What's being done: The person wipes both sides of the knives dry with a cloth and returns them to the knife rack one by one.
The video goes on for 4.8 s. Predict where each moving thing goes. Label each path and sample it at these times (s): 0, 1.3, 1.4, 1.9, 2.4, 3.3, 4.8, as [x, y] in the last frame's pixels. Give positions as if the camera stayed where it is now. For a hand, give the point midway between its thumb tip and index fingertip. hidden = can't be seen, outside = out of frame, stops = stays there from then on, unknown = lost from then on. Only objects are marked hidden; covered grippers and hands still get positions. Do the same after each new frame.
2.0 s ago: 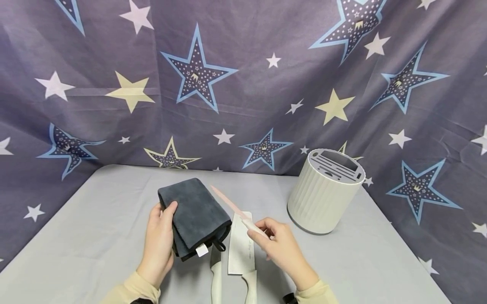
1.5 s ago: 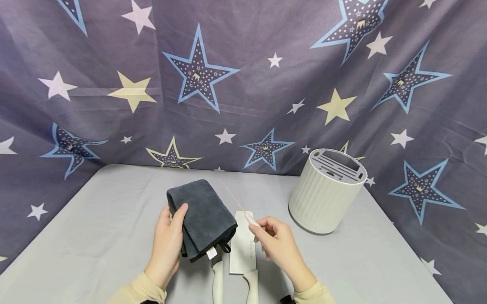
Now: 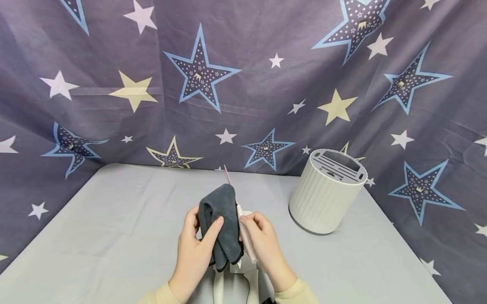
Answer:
dark gray cloth: [221, 222] [231, 226] [232, 226] [239, 228] [243, 233] [241, 226] [231, 214]
small pink knife: [237, 206] [246, 212] [246, 211] [249, 192] [253, 192] [247, 190] [245, 203]
left hand: [210, 209] [225, 220] [226, 221] [232, 224] [235, 227] [235, 221] [224, 211]
right hand: [235, 220] [240, 218] [241, 217] [246, 208] [248, 201] [246, 203] [238, 207]

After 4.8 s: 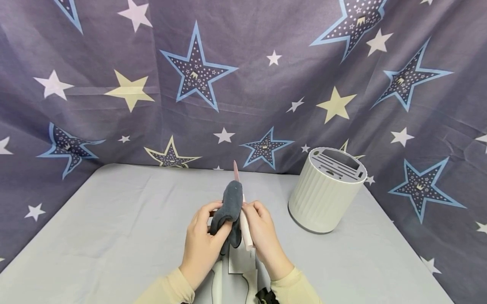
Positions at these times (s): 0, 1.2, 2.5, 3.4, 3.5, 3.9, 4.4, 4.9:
dark gray cloth: [229, 215] [246, 234] [249, 248] [236, 236] [235, 235] [234, 233] [232, 231] [228, 226]
small pink knife: [243, 203] [255, 195] [264, 193] [259, 195] [260, 195] [260, 196] [258, 197] [255, 199]
left hand: [222, 211] [236, 238] [238, 244] [223, 229] [221, 228] [219, 227] [218, 222] [215, 216]
right hand: [236, 207] [250, 202] [254, 199] [252, 198] [252, 198] [252, 199] [251, 201] [246, 203]

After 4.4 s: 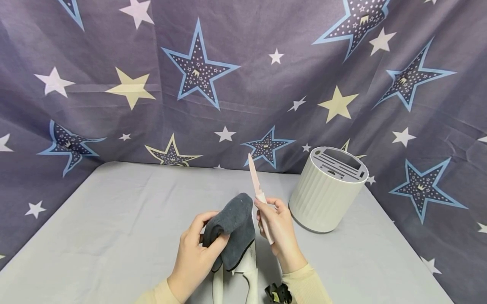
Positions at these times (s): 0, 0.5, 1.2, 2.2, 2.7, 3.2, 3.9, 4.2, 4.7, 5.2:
dark gray cloth: [233, 230] [229, 225] [226, 220] [234, 223] [238, 226] [246, 233] [253, 247] [254, 249] [251, 248] [245, 241]
small pink knife: [259, 196] [256, 198] [253, 199] [249, 205] [251, 200] [256, 194] [263, 194] [266, 193] [264, 193] [258, 195]
left hand: [220, 221] [216, 215] [215, 208] [229, 212] [232, 215] [240, 224] [246, 236] [247, 237] [242, 231] [236, 222]
right hand: [253, 200] [247, 202] [242, 201] [241, 205] [242, 202] [248, 203] [256, 195] [258, 193] [257, 194] [250, 197]

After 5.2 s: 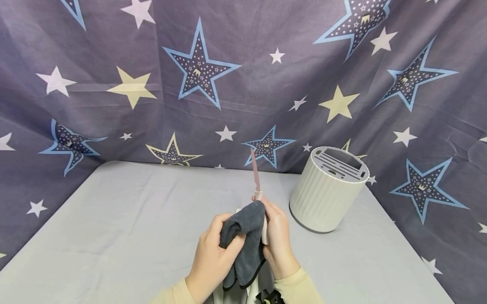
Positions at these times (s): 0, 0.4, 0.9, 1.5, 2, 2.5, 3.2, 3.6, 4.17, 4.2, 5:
dark gray cloth: [246, 240] [241, 233] [238, 228] [249, 243] [252, 253] [249, 255] [226, 236] [221, 239] [218, 243] stops
small pink knife: [259, 194] [256, 193] [254, 198] [259, 195] [263, 193] [272, 184] [286, 177] [302, 174] [337, 164] [337, 163] [362, 163]
left hand: [237, 221] [232, 214] [229, 214] [240, 232] [244, 237] [239, 233] [211, 216] [199, 211] [196, 211] [196, 211] [203, 217]
right hand: [251, 197] [248, 198] [244, 201] [251, 196] [255, 194] [266, 188] [283, 185] [299, 180] [333, 168] [335, 167] [371, 165]

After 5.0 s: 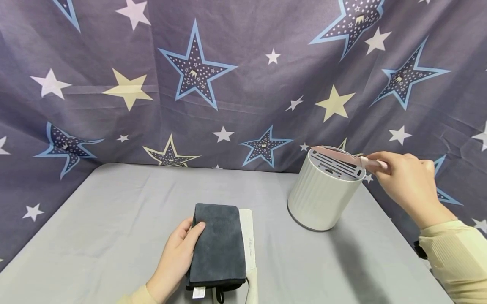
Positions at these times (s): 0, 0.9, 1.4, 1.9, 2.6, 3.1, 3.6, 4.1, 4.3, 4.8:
dark gray cloth: [217, 246] [212, 245] [198, 236] [199, 236] [195, 235] [191, 233] [187, 235] stops
small pink knife: [358, 161] [358, 155] [338, 155] [340, 151] stops
left hand: [201, 218] [193, 213] [178, 206] [180, 207] [175, 205] [171, 203] [168, 204] stops
right hand: [367, 163] [358, 155] [337, 154] [326, 154] [321, 150] [294, 164] [255, 207] [236, 232] [230, 240] [217, 262]

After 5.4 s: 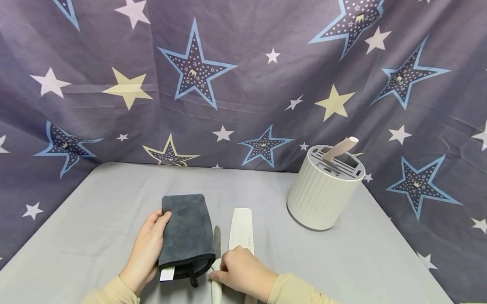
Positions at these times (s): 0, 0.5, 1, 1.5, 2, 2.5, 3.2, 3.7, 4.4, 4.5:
dark gray cloth: [187, 235] [189, 237] [188, 239] [187, 237] [188, 238] [196, 238] [195, 234] [203, 238] [209, 244] [208, 244]
small white-handled knife: [217, 263] [217, 263] [218, 261] [225, 243] [234, 226] [237, 220] [235, 221] [234, 223] [237, 227] [237, 228]
left hand: [166, 207] [168, 208] [168, 210] [164, 207] [166, 208] [186, 217] [180, 210] [195, 220] [207, 229] [207, 229]
right hand: [211, 278] [211, 280] [217, 272] [226, 247] [232, 230] [235, 226] [234, 226] [232, 228] stops

